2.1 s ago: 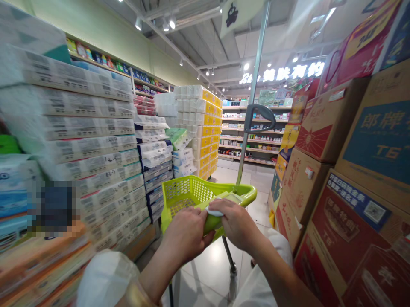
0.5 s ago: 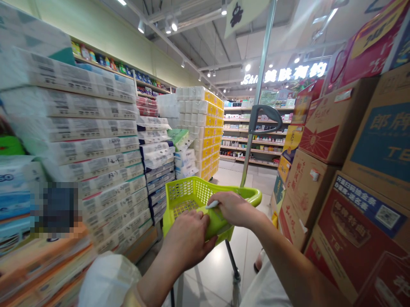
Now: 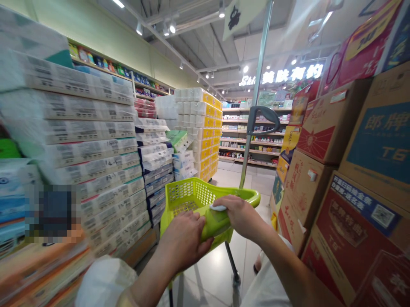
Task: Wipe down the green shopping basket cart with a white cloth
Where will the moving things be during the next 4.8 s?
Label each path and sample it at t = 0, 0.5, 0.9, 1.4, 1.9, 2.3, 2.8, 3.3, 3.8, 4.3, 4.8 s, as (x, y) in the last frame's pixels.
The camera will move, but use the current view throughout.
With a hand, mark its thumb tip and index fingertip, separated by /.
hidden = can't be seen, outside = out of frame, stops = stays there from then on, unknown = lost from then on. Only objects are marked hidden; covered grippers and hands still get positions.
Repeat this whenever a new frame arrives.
green shopping basket cart: (200, 206) (203, 206) (204, 207) (204, 206) (201, 206) (200, 205) (198, 207) (198, 208) (198, 210) (197, 213) (196, 215)
white cloth: (218, 207) (236, 208) (236, 209) (228, 214) (232, 211) (236, 211) (246, 209) (230, 217) (230, 224) (235, 222) (244, 218)
left hand: (211, 237)/(203, 231) (208, 237)/(200, 233) (200, 236)/(193, 233) (201, 235)/(195, 225) (234, 225)/(226, 202) (229, 227)/(226, 204) (215, 230)/(217, 207) (214, 230)/(213, 204) (224, 232)/(221, 219) (220, 232)/(219, 220) (220, 233)/(219, 221)
right hand: (229, 209)/(214, 208) (240, 215)/(224, 207) (240, 217)/(224, 207) (238, 223)/(221, 212) (243, 218)/(228, 208) (246, 216)/(232, 207) (250, 216)/(236, 209) (239, 223)/(224, 214) (242, 230)/(226, 220) (244, 231)/(228, 218) (247, 230)/(233, 216)

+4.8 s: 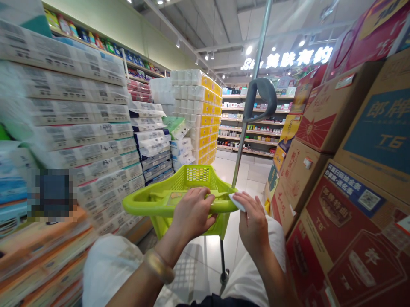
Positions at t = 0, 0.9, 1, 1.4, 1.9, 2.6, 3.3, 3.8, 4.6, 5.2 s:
white cloth: (238, 201) (237, 204) (226, 208) (225, 207) (221, 210) (232, 209) (241, 205) (224, 209) (224, 209) (245, 210)
left hand: (214, 214)/(214, 204) (213, 215)/(213, 204) (213, 214)/(213, 204) (214, 215)/(213, 206) (214, 216)/(213, 206) (211, 218)/(210, 207) (211, 220)/(210, 209) (211, 219)/(211, 208) (213, 221)/(212, 210) (207, 228)/(208, 216)
right hand: (241, 211)/(228, 200) (240, 211)/(228, 201) (234, 215)/(221, 206) (233, 215)/(220, 206) (229, 217)/(216, 211) (236, 215)/(225, 207) (241, 210)/(232, 203) (231, 214)/(218, 207) (233, 212)/(220, 207) (245, 211)/(236, 207)

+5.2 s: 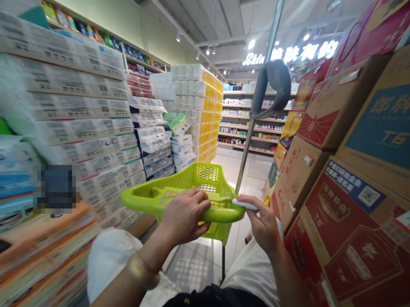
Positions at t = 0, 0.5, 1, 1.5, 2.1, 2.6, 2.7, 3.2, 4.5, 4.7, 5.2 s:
green shopping basket cart: (195, 198) (197, 196) (198, 194) (198, 194) (197, 194) (195, 195) (194, 194) (192, 194) (178, 203) (177, 202) (169, 202)
white cloth: (245, 205) (238, 212) (239, 211) (242, 192) (238, 189) (240, 181) (242, 166) (238, 154) (194, 176) (186, 189) (177, 184)
left hand: (207, 222)/(208, 210) (206, 214)/(202, 211) (237, 212)/(235, 191) (230, 216)/(232, 187) (228, 196)/(234, 169) (227, 188)/(234, 163) (227, 184)/(231, 157) (220, 173)/(223, 144) (182, 200)/(187, 173) (176, 200)/(178, 173) (170, 197)/(171, 162)
right hand: (245, 206)/(236, 201) (241, 212)/(232, 209) (240, 213)/(232, 209) (240, 196)/(238, 185) (238, 191)/(237, 178) (239, 180)/(238, 166) (241, 171)/(239, 158) (237, 161)/(234, 147) (195, 177)/(193, 173) (187, 184)/(183, 179) (178, 177)/(171, 170)

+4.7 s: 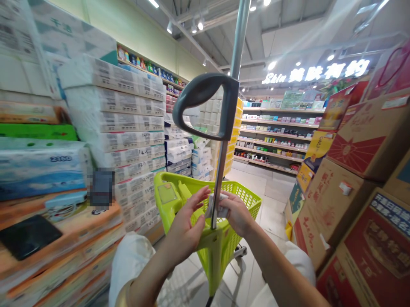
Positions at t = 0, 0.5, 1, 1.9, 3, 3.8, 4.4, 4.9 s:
green shopping basket cart: (208, 217) (205, 218) (204, 218) (203, 216) (195, 221) (206, 212) (216, 213) (221, 216)
white cloth: (217, 206) (211, 199) (215, 177) (212, 227) (207, 172) (210, 238) (212, 229) (201, 228)
left hand: (208, 215)/(210, 188) (207, 213)/(207, 178) (212, 197)/(207, 160) (201, 226)/(206, 192) (195, 208)/(191, 165) (206, 219)/(211, 200) (199, 213)/(205, 195) (193, 219)/(190, 216)
right hand: (218, 200)/(214, 194) (213, 193)/(206, 185) (217, 172)/(212, 165) (209, 231)/(207, 214) (211, 174)/(207, 159) (216, 246)/(206, 226) (219, 239)/(204, 222) (207, 236)/(195, 220)

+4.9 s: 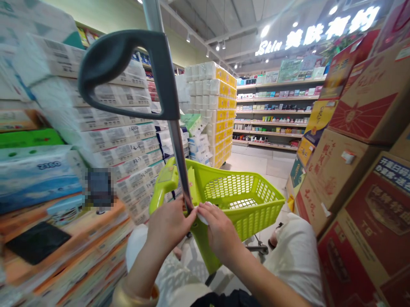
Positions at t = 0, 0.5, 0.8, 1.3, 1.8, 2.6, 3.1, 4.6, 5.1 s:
white cloth: (203, 215) (202, 213) (205, 214) (209, 213) (204, 215) (209, 216) (221, 215) (215, 217) (213, 217)
right hand: (210, 222)/(196, 209) (207, 217)/(196, 210) (203, 230)/(201, 210) (205, 226)/(203, 229) (208, 223)/(197, 210) (215, 224)/(203, 211) (226, 223)/(214, 210) (222, 225)/(208, 212) (222, 227)/(208, 213)

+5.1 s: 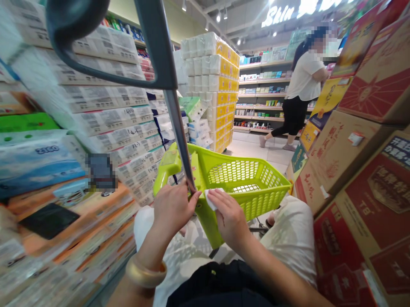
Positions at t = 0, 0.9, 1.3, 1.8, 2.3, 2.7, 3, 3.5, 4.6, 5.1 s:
white cloth: (213, 198) (210, 196) (207, 195) (221, 193) (229, 192) (229, 194) (227, 198) (227, 198) (226, 199) (230, 194)
left hand: (198, 191)/(192, 186) (197, 190)/(190, 184) (193, 189)/(184, 176) (214, 205)/(217, 182) (214, 209)/(214, 190) stops
right hand: (221, 206)/(208, 194) (218, 204)/(203, 193) (216, 202)/(203, 192) (227, 200)/(216, 190) (234, 199)/(222, 189) (233, 201)/(222, 190) (232, 205)/(220, 194) (232, 204)/(219, 194) (233, 205)/(221, 194) (235, 202)/(224, 191)

